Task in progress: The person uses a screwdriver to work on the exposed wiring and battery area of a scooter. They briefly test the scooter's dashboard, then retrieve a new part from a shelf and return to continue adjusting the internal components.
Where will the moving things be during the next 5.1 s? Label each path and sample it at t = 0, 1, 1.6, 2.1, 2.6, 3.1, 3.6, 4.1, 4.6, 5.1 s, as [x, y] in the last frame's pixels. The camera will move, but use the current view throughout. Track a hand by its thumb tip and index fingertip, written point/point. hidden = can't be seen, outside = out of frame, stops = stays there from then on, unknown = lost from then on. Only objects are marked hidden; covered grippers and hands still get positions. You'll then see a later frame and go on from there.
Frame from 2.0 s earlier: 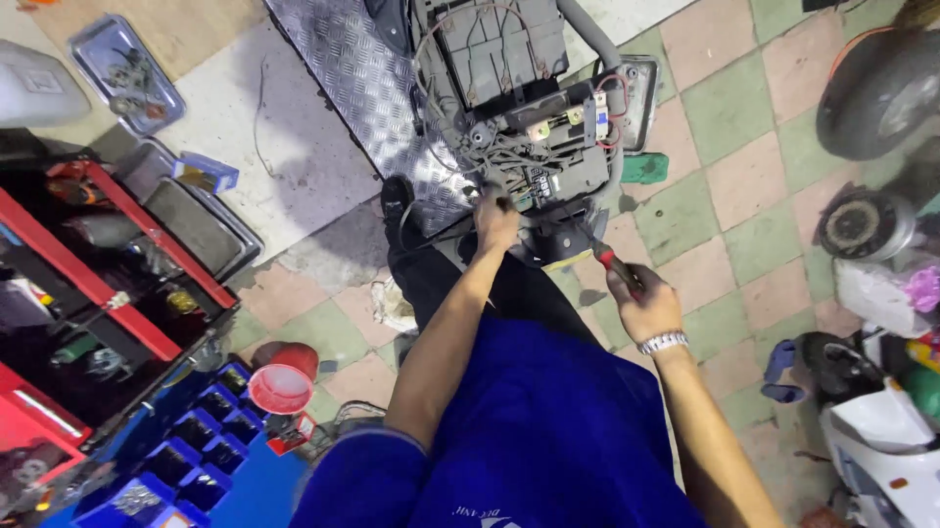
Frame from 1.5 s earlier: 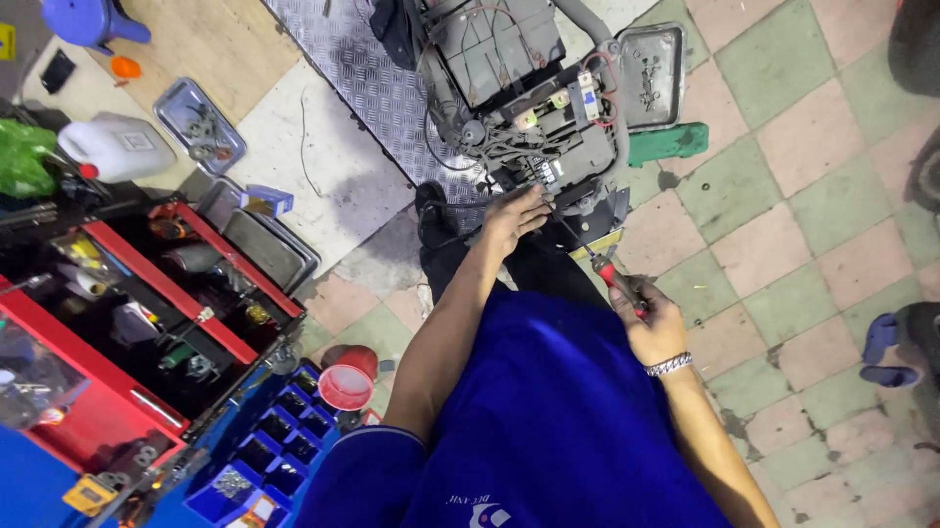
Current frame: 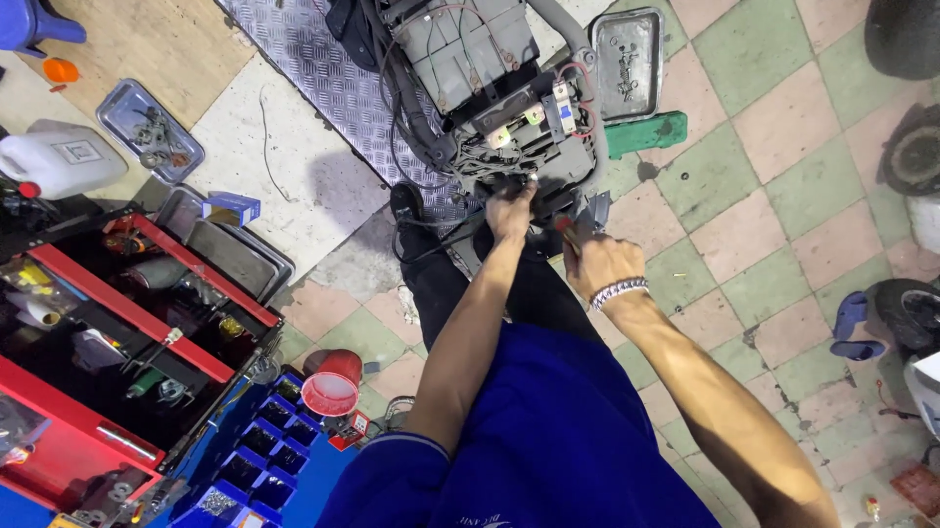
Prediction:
red-handled screwdriver: [564, 227] [543, 225] [542, 210] [537, 206] [551, 218] [533, 211] [543, 206] [555, 206] [558, 203] [561, 229]
black cable with green wire ends: [448, 239] [439, 227] [442, 224] [441, 227] [442, 228] [440, 227] [446, 224] [460, 218] [457, 219] [452, 220]
left hand: [534, 182]/[526, 186] [507, 200]/[507, 183] [536, 191]/[536, 195] [537, 186]/[536, 197] [547, 182]/[546, 195] [539, 183]/[544, 197] [547, 178]/[552, 190] [554, 172]/[560, 186] [561, 170]/[568, 180] [459, 200]/[451, 203]
right hand: [570, 266]/[587, 257] [551, 240]/[542, 220] [532, 206]/[563, 221] [540, 207]/[573, 190] [552, 245]/[587, 198] [558, 253]/[542, 213] [562, 229]/[556, 200] [584, 232]/[599, 225] [568, 219]/[584, 202] [558, 248]/[582, 237]

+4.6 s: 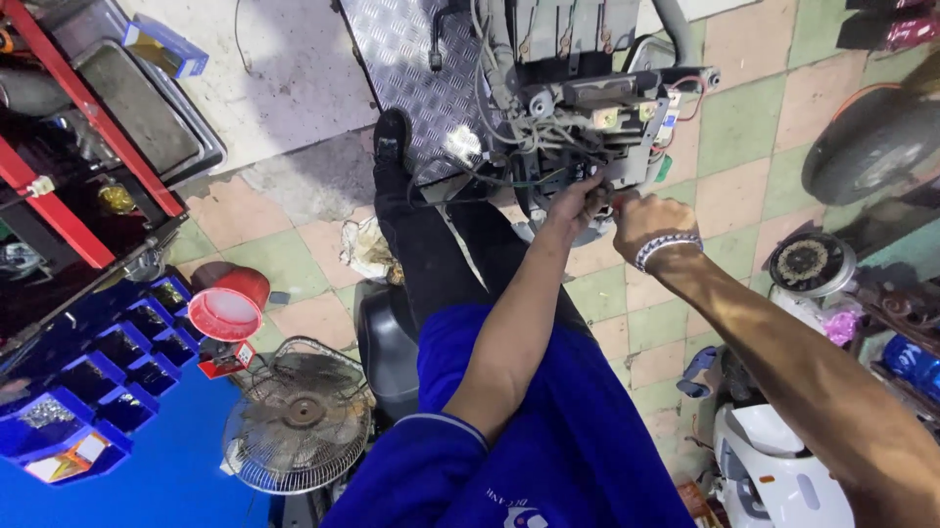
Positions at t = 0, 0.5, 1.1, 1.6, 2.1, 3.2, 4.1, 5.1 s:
red-handled screwdriver: [617, 202] [620, 229] [619, 296] [612, 301] [617, 303] [622, 300] [631, 303] outside
black cable with green wire ends: [477, 176] [473, 175] [480, 172] [510, 157] [511, 156] [490, 171] [494, 161] hidden
left hand: [606, 169]/[605, 182] [490, 157]/[476, 156] [473, 134]/[477, 137] [566, 161]/[561, 153] [561, 162]/[545, 146] [559, 164]/[547, 162] [553, 154]/[550, 155] outside
right hand: [625, 222]/[639, 210] [617, 247]/[632, 243] [613, 307]/[621, 298] [607, 314]/[615, 305] [611, 316]/[617, 308] [616, 312]/[622, 304] [627, 315]/[628, 308] [296, 35]/[322, 10]

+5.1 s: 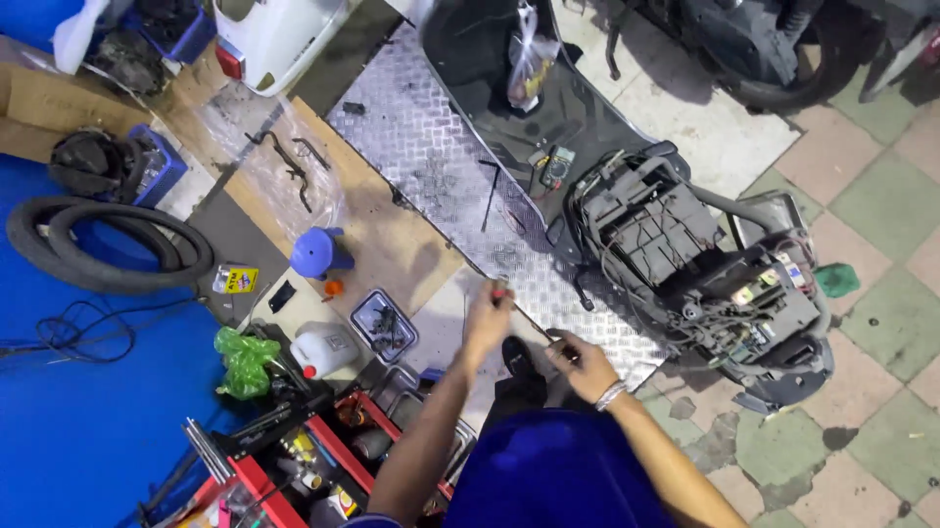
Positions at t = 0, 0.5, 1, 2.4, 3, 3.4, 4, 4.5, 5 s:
red-handled screwdriver: [501, 295] [460, 146] outside outside stops
small black part: [567, 352] [622, 178] hidden hidden hidden hidden hidden hidden hidden
left hand: [512, 293]/[506, 288] outside outside outside outside outside stops
right hand: [547, 351]/[550, 332] [602, 168]/[607, 168] [566, 43]/[573, 55] [641, 17]/outside [640, 20]/[679, 2] [642, 20]/[680, 1] [644, 16]/outside [666, 23]/[669, 11] [667, 28]/[677, 14]

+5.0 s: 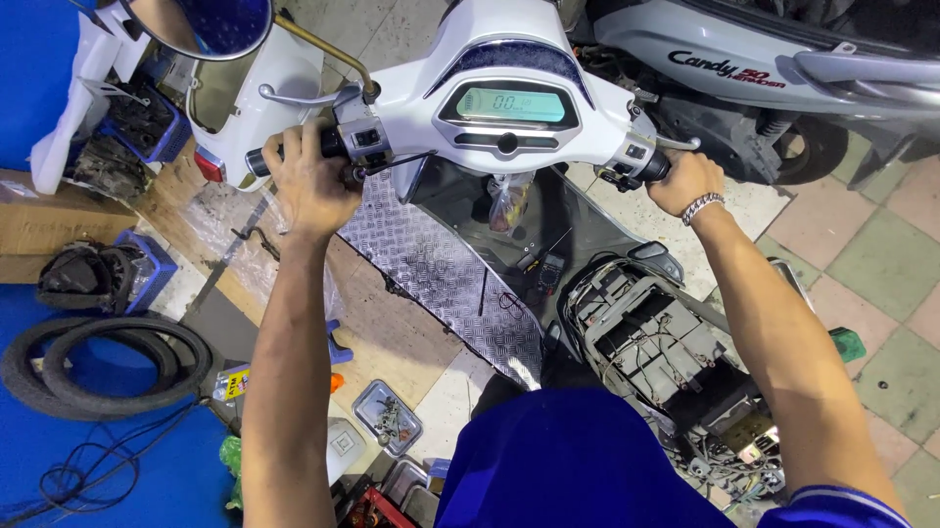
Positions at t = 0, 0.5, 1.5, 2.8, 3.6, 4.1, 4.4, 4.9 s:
red-handled screwdriver: [364, 170] [365, 170] [366, 171] [366, 170] [374, 219] outside outside outside
small black part: hidden hidden hidden hidden [579, 436] [573, 521] outside hidden
left hand: [350, 178]/[344, 175] [349, 178]/[344, 175] [350, 175]/[342, 177] [351, 172]/[342, 173] [407, 210]/[389, 191] outside outside outside
right hand: [648, 184]/[657, 166] [645, 186]/[653, 172] [653, 185]/[661, 170] [645, 186]/[659, 172] [568, 437]/[577, 417] outside/[559, 527] outside outside

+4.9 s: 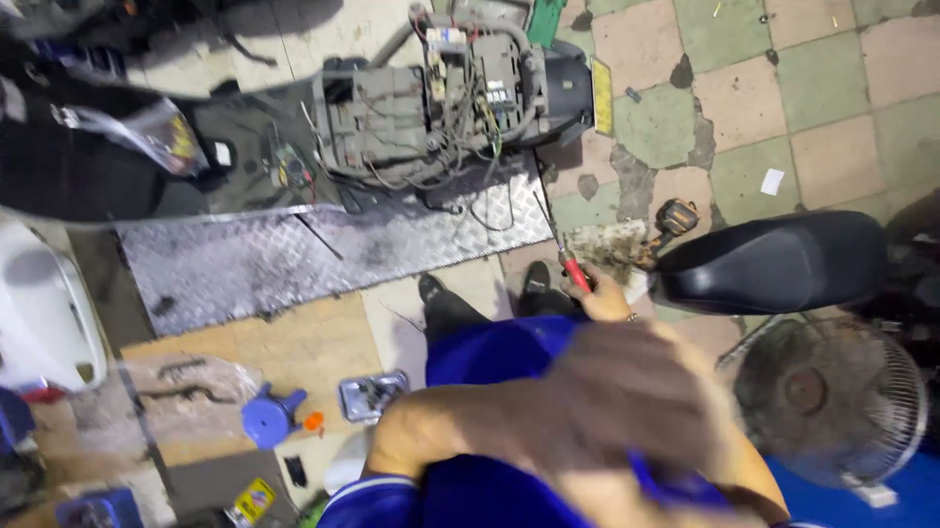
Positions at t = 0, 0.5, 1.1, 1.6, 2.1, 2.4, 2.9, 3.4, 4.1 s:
red-handled screwdriver: [574, 271] [583, 265] [569, 255] [563, 271] [538, 252] [526, 259] [399, 251] [322, 186] [315, 161]
small black part: hidden hidden [505, 259] [532, 279] [510, 271] [503, 272] [420, 241] [386, 227] [441, 208]
left hand: [706, 498]/[721, 460] [554, 256]/[550, 260] [529, 252]/[515, 253] [551, 276]/[538, 272] [526, 270]/[516, 264] [522, 269]/[504, 263] [410, 251]/[416, 257] [335, 200]/[335, 206] [390, 226]/[388, 229]
right hand: [564, 285]/[577, 265] [580, 282]/[587, 276] [559, 271]/[573, 281] [547, 285]/[550, 280] [527, 261]/[525, 249] [516, 244]/[515, 222] [428, 240]/[426, 222] [375, 228]/[383, 226] [418, 207]/[423, 207]

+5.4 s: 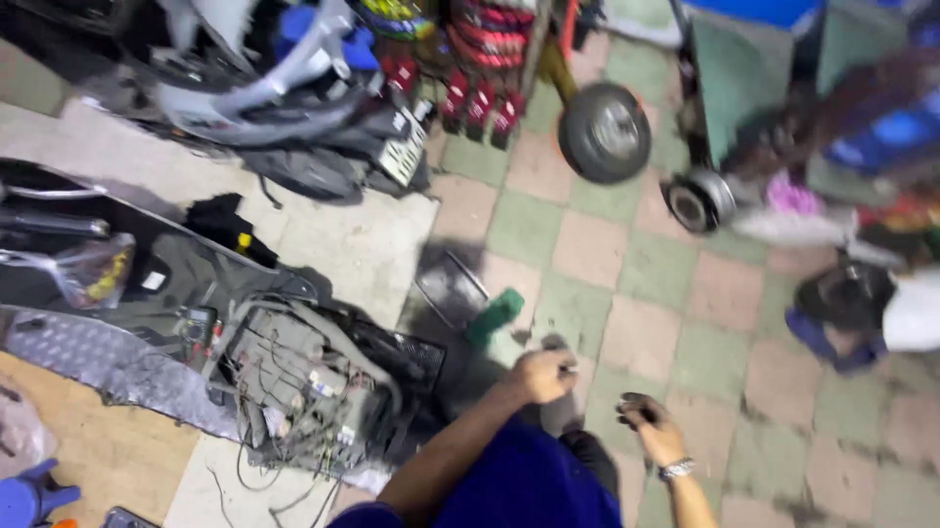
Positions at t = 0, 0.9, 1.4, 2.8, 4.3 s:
small black part: [567, 370] outside outside hidden hidden
left hand: [574, 379]/[570, 369] outside outside outside outside
right hand: [624, 410]/[620, 406] outside outside outside outside

